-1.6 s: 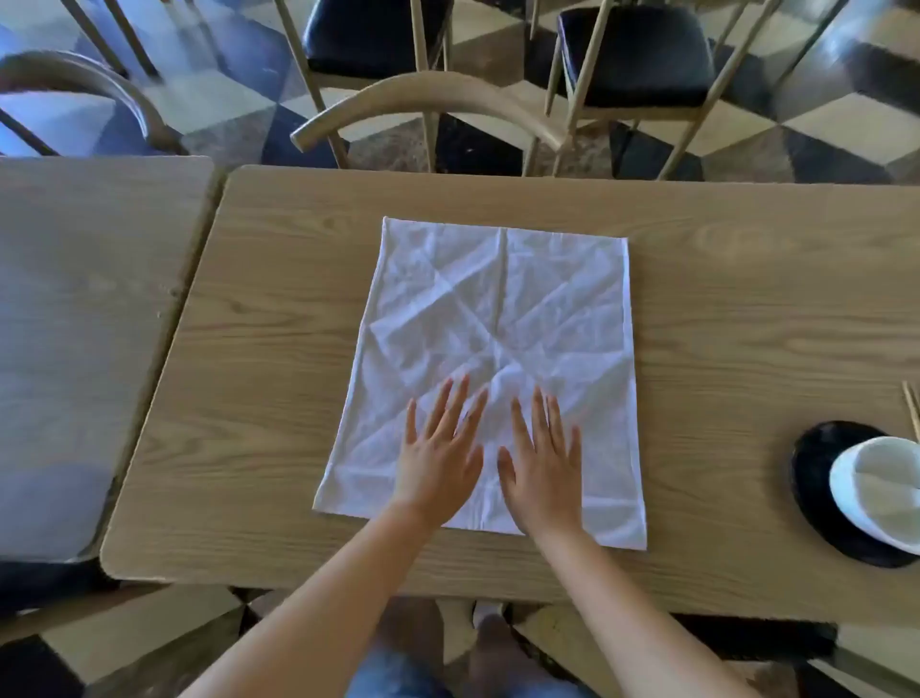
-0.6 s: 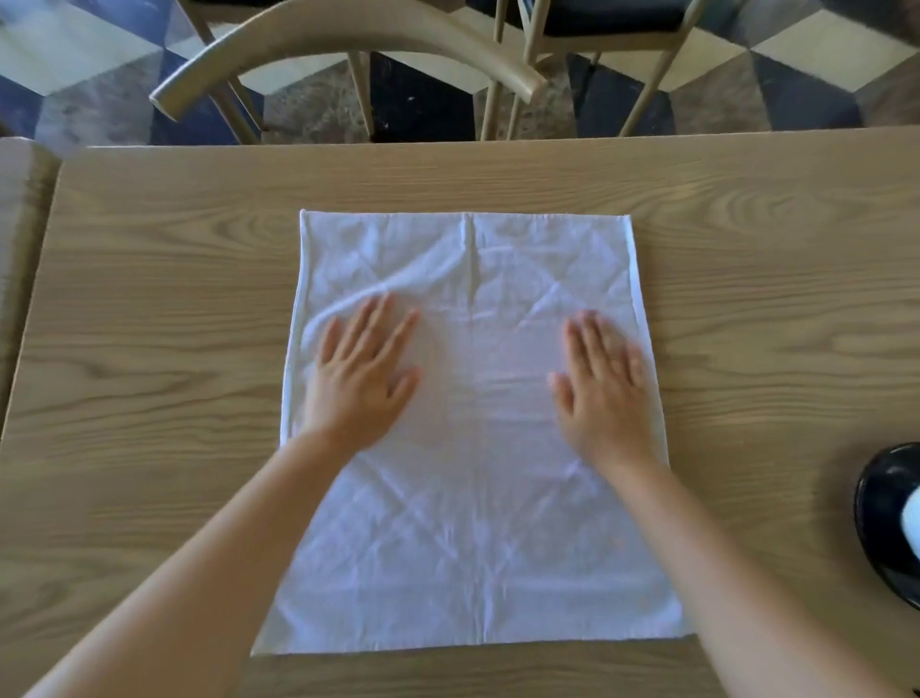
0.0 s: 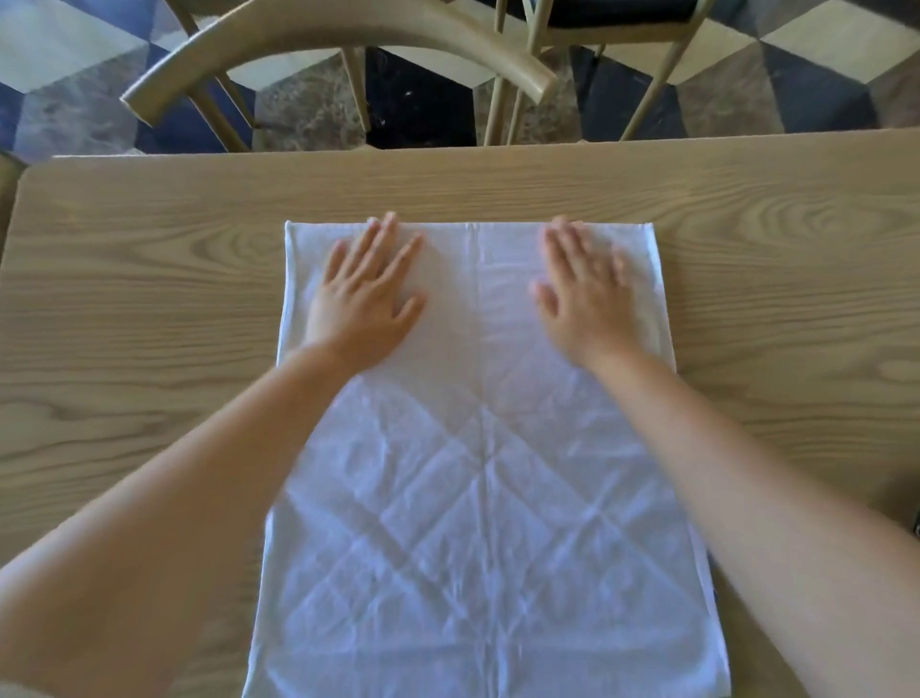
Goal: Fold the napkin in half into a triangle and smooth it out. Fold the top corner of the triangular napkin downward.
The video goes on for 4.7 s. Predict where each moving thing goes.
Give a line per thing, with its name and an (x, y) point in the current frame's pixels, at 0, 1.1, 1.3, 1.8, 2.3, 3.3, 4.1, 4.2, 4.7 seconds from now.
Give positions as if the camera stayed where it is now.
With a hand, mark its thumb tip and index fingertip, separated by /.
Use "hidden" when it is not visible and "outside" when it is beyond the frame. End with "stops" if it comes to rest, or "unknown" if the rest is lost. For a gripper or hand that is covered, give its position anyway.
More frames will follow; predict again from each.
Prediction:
white cloth napkin: (483, 439) (468, 434) (472, 434) (448, 434) (401, 388) (401, 380) stops
left hand: (416, 292)/(412, 232) (643, 685)/(614, 589) outside/(620, 602) (453, 599)/(456, 595) (289, 428)/(277, 445) (350, 339)/(343, 282) (454, 405)/(449, 346) (452, 430)/(438, 371) (312, 622)/(286, 545)
right hand: (541, 281)/(552, 229) (725, 677)/(681, 639) (717, 640)/(697, 635) (566, 476)/(551, 465) (338, 278)/(346, 288) (370, 340)/(382, 290) (486, 359)/(493, 304) (484, 361)/(491, 304) (464, 370)/(484, 302)

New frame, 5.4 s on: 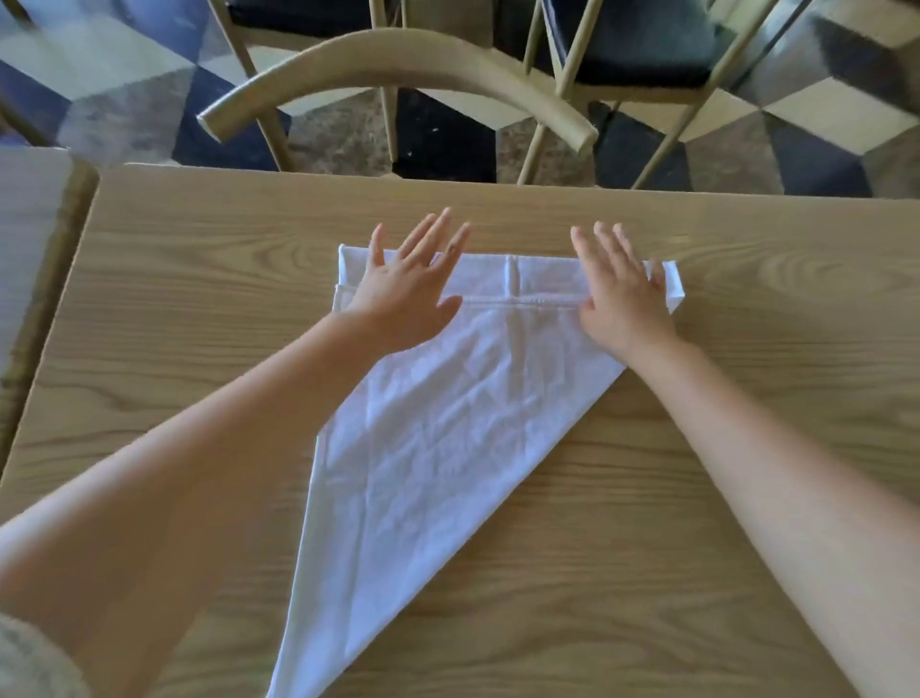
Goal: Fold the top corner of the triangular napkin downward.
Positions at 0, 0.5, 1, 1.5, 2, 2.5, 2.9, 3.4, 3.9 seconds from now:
white cloth napkin: (446, 396) (446, 396) (449, 379) (448, 409) (450, 414) (450, 414) (454, 414) (487, 523) (488, 568)
left hand: (458, 293)/(464, 221) (414, 291)/(404, 228) (412, 291)/(407, 245) (381, 306)/(402, 289) (507, 321)/(498, 272) (453, 340)/(441, 283) (420, 293)/(359, 258) (545, 425)/(505, 335) (574, 482)/(553, 398)
right hand: (586, 293)/(580, 226) (600, 296)/(610, 240) (605, 298)/(612, 271) (657, 304)/(621, 290) (560, 289)/(570, 250) (619, 299)/(641, 258) (635, 319)/(661, 276) (733, 568)/(782, 541) outside/(793, 674)

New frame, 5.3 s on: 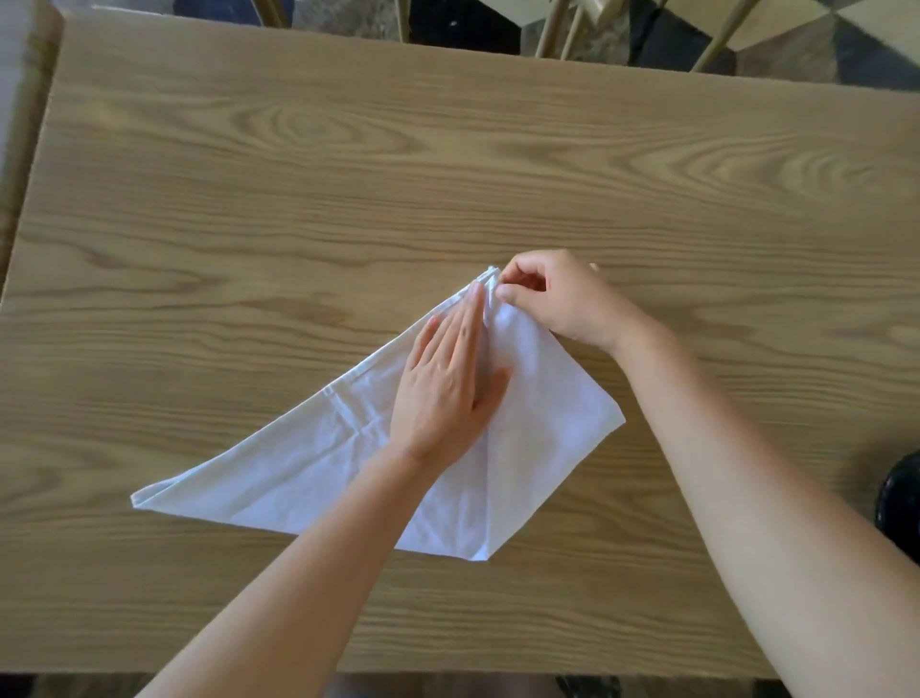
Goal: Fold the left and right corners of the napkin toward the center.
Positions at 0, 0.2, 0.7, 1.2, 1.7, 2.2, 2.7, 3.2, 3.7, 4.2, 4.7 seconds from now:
white cloth napkin: (431, 439) (426, 437) (426, 434) (425, 436) (425, 436) (425, 436) (420, 442) (426, 492) (456, 464) (471, 426) (472, 423)
left hand: (503, 359)/(469, 285) (502, 361)/(482, 292) (501, 362)/(494, 309) (506, 540)/(531, 487) (507, 458)/(499, 400) (454, 502)/(452, 438) (249, 490)/(214, 440) (290, 451)/(289, 448) (330, 371)/(389, 375) (434, 405)/(433, 349) (464, 394)/(471, 329)
right hand: (492, 284)/(497, 295) (496, 270)/(500, 274) (502, 265)/(499, 239) (487, 257)/(488, 206) (521, 408)/(518, 353) (522, 414)/(513, 351) (524, 414)/(516, 352) (385, 460)/(383, 404) (448, 351)/(456, 367) (477, 285)/(479, 275) (472, 321)/(455, 267)

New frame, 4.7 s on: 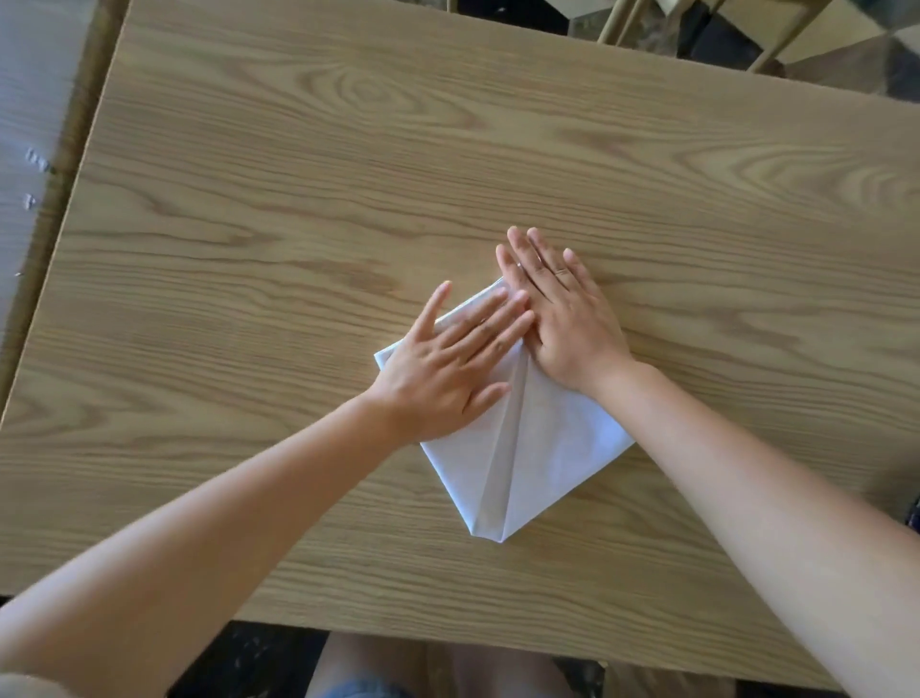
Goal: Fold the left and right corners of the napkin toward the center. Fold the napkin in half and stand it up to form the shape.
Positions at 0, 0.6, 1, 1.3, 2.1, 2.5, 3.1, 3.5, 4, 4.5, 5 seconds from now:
white cloth napkin: (510, 403) (510, 403) (510, 403) (518, 399) (668, 180) (560, 426) (560, 426) (560, 426) (559, 425) (553, 447) (573, 385)
left hand: (505, 374)/(517, 311) (493, 383)/(488, 313) (448, 374)/(430, 300) (474, 311)/(460, 278) (549, 160)/(541, 148) (519, 412)/(532, 348) (521, 516)/(560, 413) (503, 530)/(529, 458) (496, 463)/(512, 466) (488, 504)/(497, 502) (526, 361)/(525, 355)
right hand: (518, 304)/(505, 248) (518, 301)/(508, 243) (519, 298)/(533, 228) (581, 330)/(597, 305) (802, 196)/(798, 186) (616, 425)/(630, 357) (572, 445)/(592, 380) (576, 542)/(574, 491) (612, 485)/(583, 488) (621, 511)/(604, 499) (654, 392)/(652, 393)

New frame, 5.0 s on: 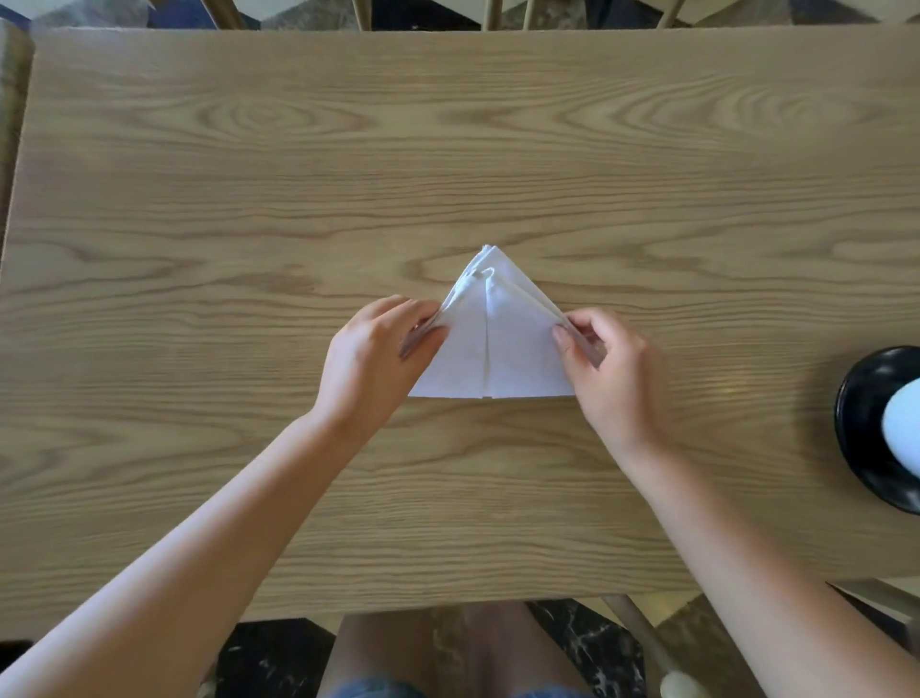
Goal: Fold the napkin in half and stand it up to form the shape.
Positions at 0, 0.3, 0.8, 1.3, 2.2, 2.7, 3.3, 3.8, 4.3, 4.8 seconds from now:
white cloth napkin: (489, 338) (493, 350) (490, 351) (492, 351) (492, 351) (494, 355) (510, 336) (473, 350) (467, 353) (458, 354)
left hand: (436, 323)/(437, 319) (442, 326)/(442, 318) (432, 327)/(424, 309) (482, 356)/(486, 304) (468, 332)/(470, 286) (509, 250)/(509, 329) (492, 263)/(497, 309) (489, 294)/(481, 290) (471, 286)/(461, 287) (433, 379)/(439, 317)
right hand: (560, 327)/(561, 330) (568, 336)/(564, 353) (568, 331)/(571, 327) (501, 357)/(507, 302) (552, 379)/(572, 315) (584, 396)/(600, 388) (630, 357)/(636, 342) (465, 392)/(446, 390) (416, 409)/(399, 412) (469, 328)/(474, 270)

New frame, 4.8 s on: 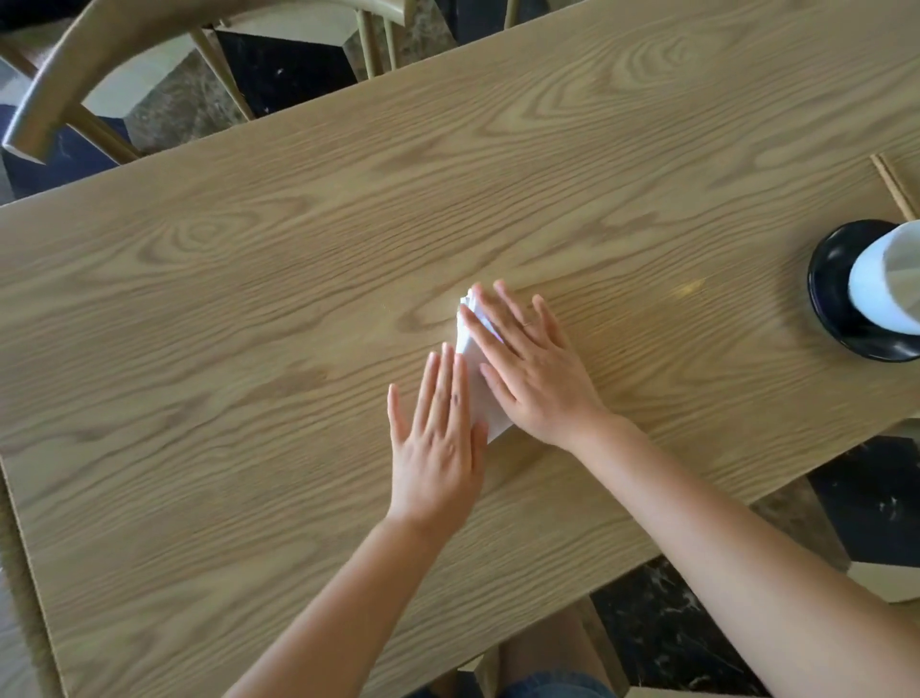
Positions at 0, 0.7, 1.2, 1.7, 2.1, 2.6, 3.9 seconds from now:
white cloth napkin: (486, 381) (486, 381) (486, 381) (485, 395) (529, 404) (912, 494) outside
left hand: (472, 416)/(454, 358) (461, 463)/(472, 412) (454, 425)/(449, 375) (466, 387)/(468, 382) (516, 393)/(506, 379) (893, 514)/(876, 449) outside
right hand: (484, 357)/(468, 304) (483, 390)/(441, 344) (501, 387)/(512, 320) (512, 397)/(530, 379) (568, 402)/(580, 396) outside outside

